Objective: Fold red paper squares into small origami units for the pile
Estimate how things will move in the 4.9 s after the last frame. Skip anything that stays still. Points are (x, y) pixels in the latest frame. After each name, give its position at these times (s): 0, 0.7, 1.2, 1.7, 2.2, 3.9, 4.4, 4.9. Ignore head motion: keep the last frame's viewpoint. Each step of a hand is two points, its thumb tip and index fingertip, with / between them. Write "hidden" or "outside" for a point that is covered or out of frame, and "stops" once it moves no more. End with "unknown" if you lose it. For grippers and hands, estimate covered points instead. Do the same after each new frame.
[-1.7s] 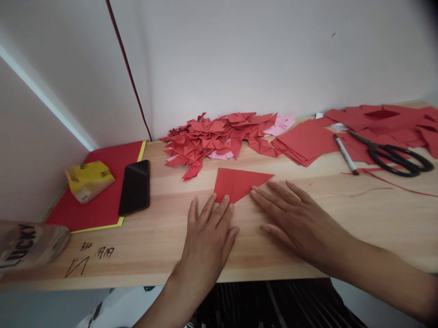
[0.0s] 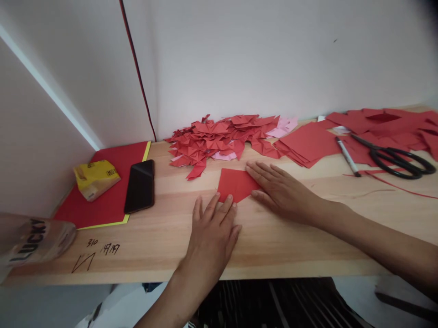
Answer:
folded red paper: (238, 183) (243, 188) (251, 200) (252, 200) (253, 193) (243, 165) (220, 149) (221, 149)
black scissors: (391, 157) (391, 157) (391, 157) (391, 157) (391, 157) hidden (271, 167) (278, 182)
left hand: (237, 224)/(238, 208) (235, 221)/(232, 199) (233, 221)/(233, 201) (232, 222)/(235, 202) (246, 194)/(245, 173) (235, 166)/(228, 180) (212, 154)/(213, 165) (213, 154)/(213, 163)
right hand: (251, 193)/(247, 169) (279, 221)/(267, 207) (269, 189)/(263, 176) (268, 186)/(275, 190) (261, 182)/(260, 170) unknown

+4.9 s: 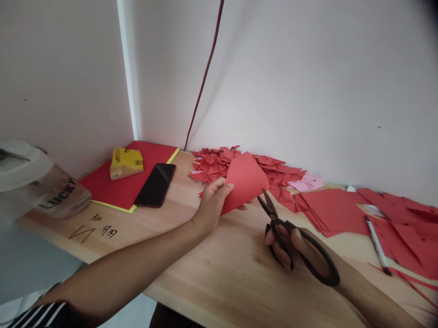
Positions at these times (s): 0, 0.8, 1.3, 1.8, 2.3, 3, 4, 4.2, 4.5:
folded red paper: (244, 181) (248, 186) (247, 187) (247, 186) (252, 193) (249, 194) (252, 199) stops
black scissors: (291, 237) (285, 237) (282, 236) (280, 235) (284, 238) (281, 234) (284, 238) stops
left hand: (236, 183)/(232, 190) (243, 190)/(239, 195) (242, 190)/(238, 195) (242, 190)/(239, 194) (246, 193)/(245, 197) (248, 194)/(245, 197) (250, 198)/(247, 202) stops
right hand: (291, 228)/(270, 244) (279, 228)/(268, 247) (271, 226)/(273, 248) (268, 231)/(277, 252) (275, 232)/(276, 251) (266, 228)/(273, 249) (274, 235)/(278, 253) (272, 232)/(274, 251) (270, 234)/(282, 256)

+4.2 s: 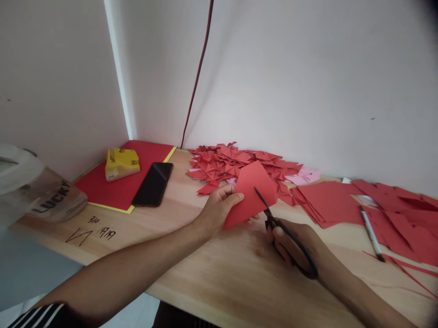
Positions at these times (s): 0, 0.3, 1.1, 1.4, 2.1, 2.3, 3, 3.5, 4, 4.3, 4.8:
folded red paper: (250, 194) (249, 195) (256, 202) (255, 203) (254, 203) (256, 204) (256, 209) (253, 214) (256, 219) (253, 222) (257, 227)
black scissors: (282, 231) (281, 231) (288, 237) (287, 236) (283, 233) (285, 236) (286, 235) (283, 237) (290, 244) stops
left hand: (248, 194)/(245, 198) (248, 195)/(246, 198) (253, 203)/(249, 205) (253, 202)/(250, 205) (254, 203)/(250, 206) (255, 204)/(252, 208) (256, 207)/(255, 210) (251, 196)/(244, 214) (253, 200)/(245, 217) (252, 202)/(244, 217) (256, 207)/(247, 223)
right hand: (270, 226)/(273, 244) (269, 228)/(281, 249) (277, 231)/(283, 253) (273, 228)/(277, 246) (271, 230)/(282, 251) (274, 234)/(281, 251) (271, 230)/(286, 252) (268, 235)/(284, 253) (277, 242)/(284, 257) (278, 243)/(289, 259) (273, 249)/(296, 268)

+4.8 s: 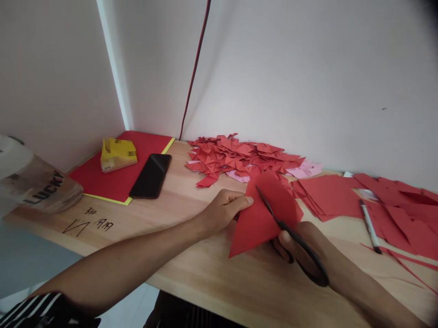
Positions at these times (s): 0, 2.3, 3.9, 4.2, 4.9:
folded red paper: (257, 220) (254, 230) (248, 219) (250, 217) (255, 214)
black scissors: (291, 236) hidden hidden hidden (397, 218)
left hand: (256, 199)/(247, 216) (262, 206)/(251, 223) (254, 196)/(241, 211) (256, 195)/(244, 210) (254, 191)/(245, 208)

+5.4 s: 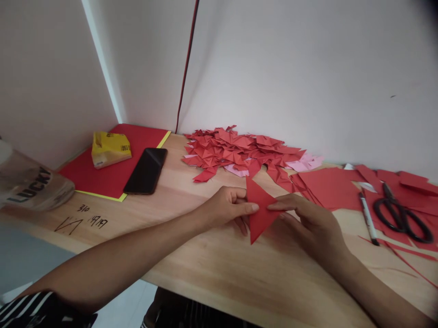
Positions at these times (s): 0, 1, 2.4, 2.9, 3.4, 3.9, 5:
folded red paper: (261, 210) (259, 192) (259, 205) (257, 207) (256, 207) (256, 209) (275, 211)
left hand: (266, 208)/(263, 210) (259, 205)/(254, 208) (254, 203)/(245, 191) (252, 202)/(247, 195) (251, 202)/(251, 199) (250, 201)/(249, 200) (272, 216)/(256, 222)
right hand: (278, 212)/(269, 209) (272, 205)/(269, 206) (270, 207)/(278, 219) (267, 210)/(274, 220) (267, 210)/(274, 221) (265, 209)/(265, 207) (277, 196)/(278, 206)

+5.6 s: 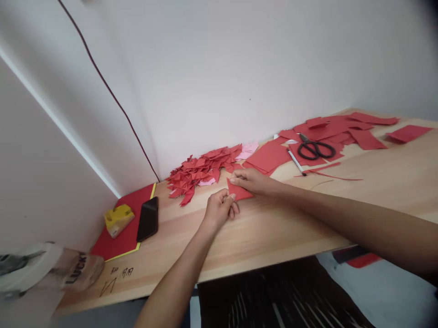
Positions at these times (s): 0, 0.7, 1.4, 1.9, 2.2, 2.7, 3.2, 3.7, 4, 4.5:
folded red paper: (237, 190) (230, 188) stops
right hand: (229, 180)/(240, 185) (231, 199)/(239, 199) (240, 198)/(246, 199) (236, 200)/(242, 200) (233, 201)/(239, 203) (234, 201)/(245, 202) (235, 202)/(247, 201) (234, 203)/(244, 204) (235, 202)/(244, 204) (239, 201)/(246, 204)

